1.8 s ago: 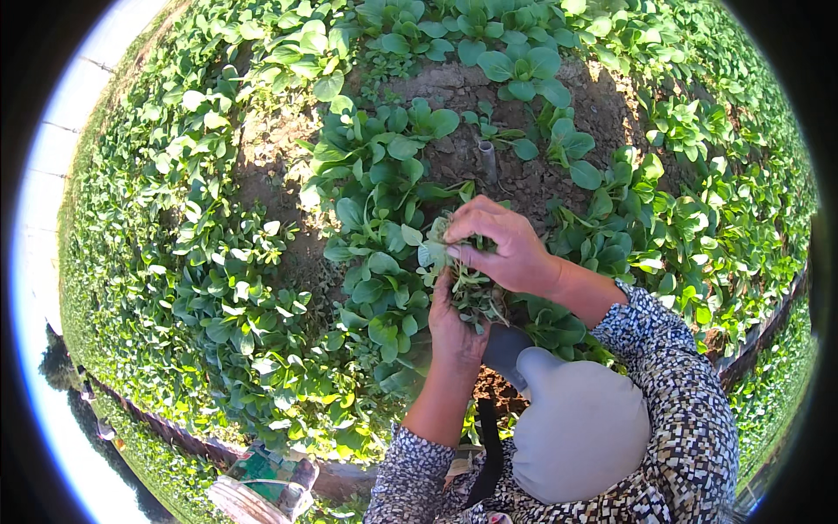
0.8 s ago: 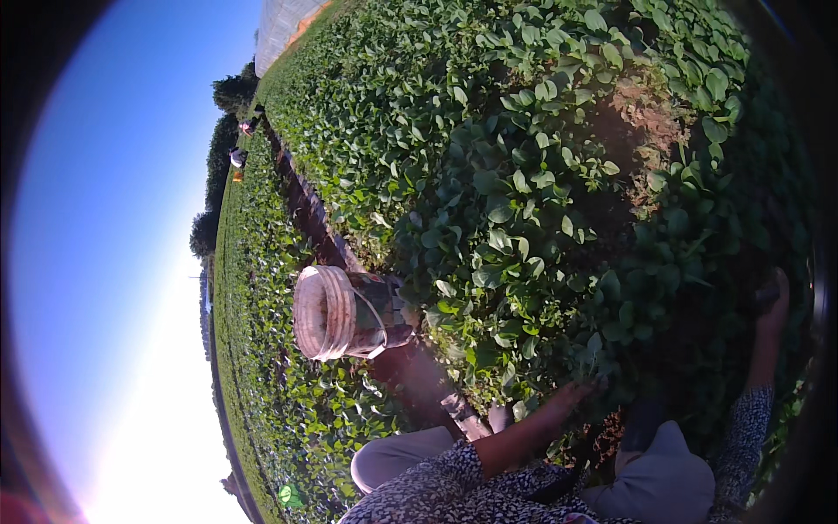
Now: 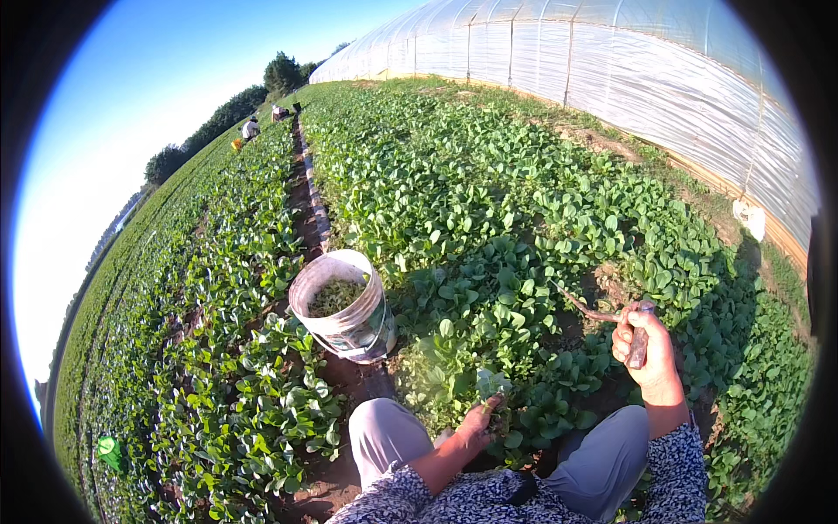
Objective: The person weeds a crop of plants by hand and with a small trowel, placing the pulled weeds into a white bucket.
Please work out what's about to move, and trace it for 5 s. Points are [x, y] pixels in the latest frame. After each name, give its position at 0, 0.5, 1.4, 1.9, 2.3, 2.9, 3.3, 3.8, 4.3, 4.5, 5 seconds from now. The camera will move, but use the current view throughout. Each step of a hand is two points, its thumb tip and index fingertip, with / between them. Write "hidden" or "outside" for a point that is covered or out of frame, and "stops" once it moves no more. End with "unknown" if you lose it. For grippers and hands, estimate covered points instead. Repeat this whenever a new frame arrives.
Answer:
small metal hand trowel: [609, 318] [573, 330] [609, 333] [695, 333] [665, 397] [662, 373] [649, 369] [653, 369] [646, 368] stops
bunch of weeds with broad pale leaves: [494, 400] [509, 388] [365, 291] hidden hidden hidden hidden hidden hidden hidden hidden
left hand: [501, 396]/[509, 399] [516, 386]/[523, 384] [384, 301]/[383, 294] [456, 356]/[463, 345] [449, 375]/[453, 368] [433, 382]/[429, 377] [425, 380]/[421, 375] [416, 376]/[417, 370] [422, 375]/[422, 369] [433, 376]/[431, 370] [508, 381]/[510, 378]
right hand: [635, 315]/[629, 317] [572, 319]/[575, 323] [616, 323]/[619, 324] [702, 349]/[700, 345] [660, 407]/[660, 408] [656, 390]/[657, 389] [635, 384]/[635, 384] [640, 380]/[640, 380] [631, 377]/[633, 376] [629, 372]/[632, 370] [635, 371]/[634, 376]

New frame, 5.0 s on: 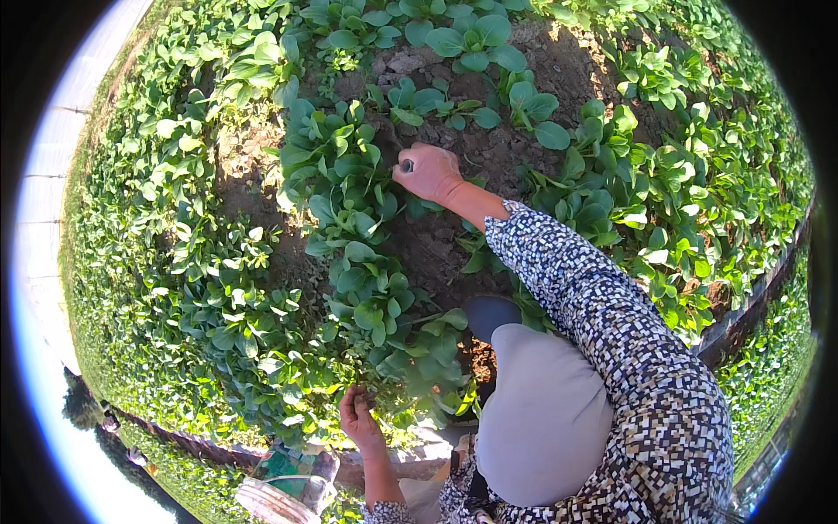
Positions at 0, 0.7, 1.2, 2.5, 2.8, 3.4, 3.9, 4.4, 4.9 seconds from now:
small metal hand trowel: [397, 152] [464, 181] [439, 256] [421, 213] [410, 201] [427, 211] [404, 214] [411, 215] [392, 216]
bunch of thin leafy weeds: hidden [415, 135] [350, 245] [356, 233] [353, 206] [329, 239] [333, 195] [328, 199] [306, 217]
left hand: [360, 398]/[356, 386] [418, 158]/[410, 146] [344, 249]/[341, 241] [362, 252]/[355, 246] [359, 222]/[347, 205] [323, 234]/[320, 225] [356, 213]/[335, 208] [345, 212]/[332, 200] [303, 219]/[306, 217]
right hand: [397, 170]/[405, 168] [487, 212]/[500, 220] [469, 269]/[484, 273] [446, 238]/[455, 234] [434, 213]/[445, 204] [446, 230]/[462, 227] [427, 225]/[440, 221] [429, 240]/[439, 238] [402, 234]/[417, 233]

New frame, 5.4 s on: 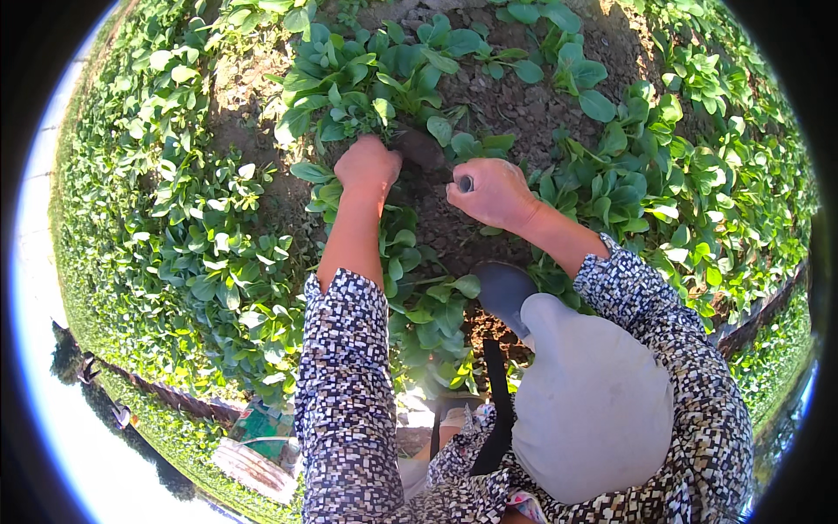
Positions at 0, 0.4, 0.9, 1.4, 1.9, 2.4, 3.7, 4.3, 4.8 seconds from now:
small metal hand trowel: [439, 161] [452, 146] [446, 141] [446, 158] [456, 165] [443, 159] [434, 193] [429, 192] [440, 190]
bunch of thin leafy weeds: [367, 128] [361, 130] [389, 93] [363, 116] [311, 220] [283, 268] [375, 238] [351, 193] [330, 209]
left hand: [389, 153]/[372, 148] [379, 132]/[375, 134] [401, 115]/[385, 104] [376, 128]/[365, 124] [293, 210]/[302, 203] [265, 266]/[270, 255] [384, 249]/[383, 248] [361, 201]/[350, 193] [346, 209]/[347, 203]
right hand: [456, 188]/[468, 191] [468, 175]/[488, 177] [461, 164]/[473, 163] [461, 184]/[472, 183] [476, 198]/[494, 201] [465, 193]/[487, 191] [461, 214]/[473, 211] [440, 213]/[451, 211] [465, 204]/[482, 199]

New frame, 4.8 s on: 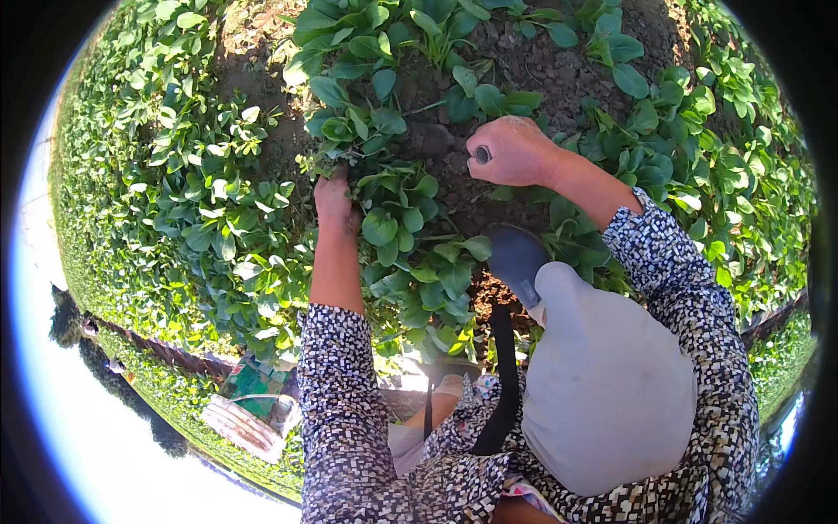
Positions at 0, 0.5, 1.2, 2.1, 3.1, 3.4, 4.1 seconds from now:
small metal hand trowel: [450, 144] [424, 142] [446, 145] [450, 153] [411, 166] [394, 166] [372, 150]
bunch of thin leafy weeds: [330, 161] [325, 164] [283, 203] [326, 152] [331, 103] [326, 102] [312, 125]
left hand: [346, 161]/[349, 155] [341, 159]/[343, 147] [252, 195]/[268, 188] [334, 149]/[334, 146] [347, 113]/[331, 106] [339, 114]/[326, 113] [340, 134]/[303, 135]
right hand: [477, 162]/[495, 158] [448, 153]/[457, 145] [474, 168]/[493, 163] [475, 169]/[494, 164] [413, 181]/[441, 179] [396, 174]/[414, 167] [381, 155]/[396, 150]

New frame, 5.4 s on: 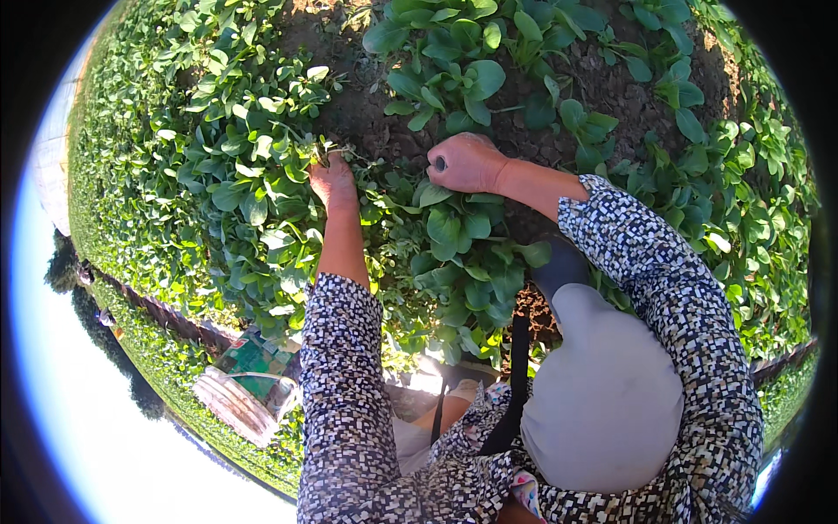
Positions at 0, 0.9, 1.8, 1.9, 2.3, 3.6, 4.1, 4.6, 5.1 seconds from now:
small metal hand trowel: [419, 160] [361, 137] [358, 116] [351, 109] [416, 133] [487, 145] [515, 147] [497, 150] [491, 155]
bunch of thin leafy weeds: [322, 153] [317, 128] [315, 91] [320, 87] [335, 145] [328, 131] [434, 152] [341, 134] [430, 175]
left hand: [332, 151]/[328, 155] [329, 135]/[313, 136] [331, 103]/[317, 99] [339, 100]/[331, 96] [346, 142]/[336, 140] [346, 127]/[335, 123] [431, 167]/[417, 159] [355, 140]/[357, 136] [418, 186]/[411, 181]
right hand: [436, 171]/[445, 172] [370, 156]/[381, 153] [374, 136]/[379, 135] [372, 131]/[372, 129] [426, 146]/[442, 142] [504, 155]/[523, 153] [547, 163]/[565, 155] [527, 163]/[545, 154] [533, 158]/[540, 145]

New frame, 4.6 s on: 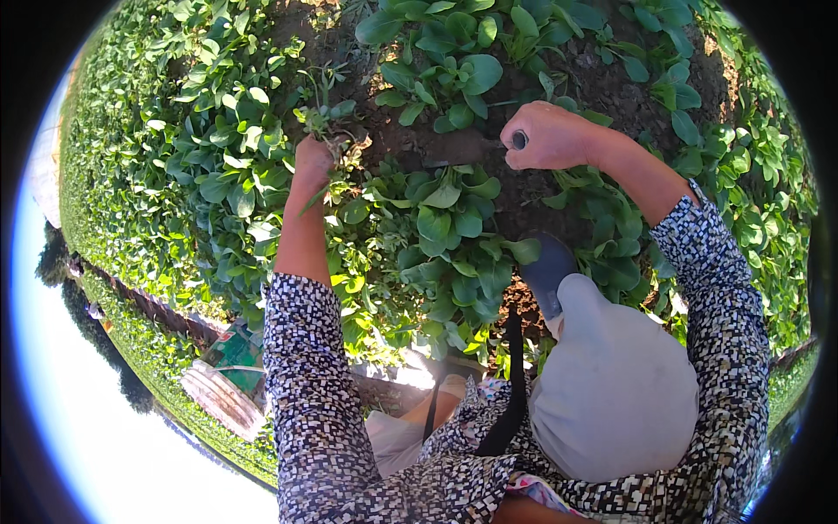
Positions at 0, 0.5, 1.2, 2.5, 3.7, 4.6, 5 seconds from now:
small metal hand trowel: [484, 144] [478, 149] [464, 170] [433, 151] [476, 134] [432, 166] [426, 160]
bunch of thin leafy weeds: [327, 127] [417, 168] [384, 170] [342, 146] [214, 381] hidden hidden
left hand: [341, 133]/[343, 129] [404, 180]/[397, 175] [399, 180]/[396, 177] [349, 157]/[338, 155] [214, 393]/[212, 401] [378, 176]/[345, 161] [371, 192]/[345, 181]
right hand: [515, 158]/[534, 149] [521, 153]/[528, 140] [495, 182]/[507, 171] [457, 170]/[475, 166] [477, 143]/[494, 139] [458, 184]/[463, 176] [457, 170]/[466, 162]

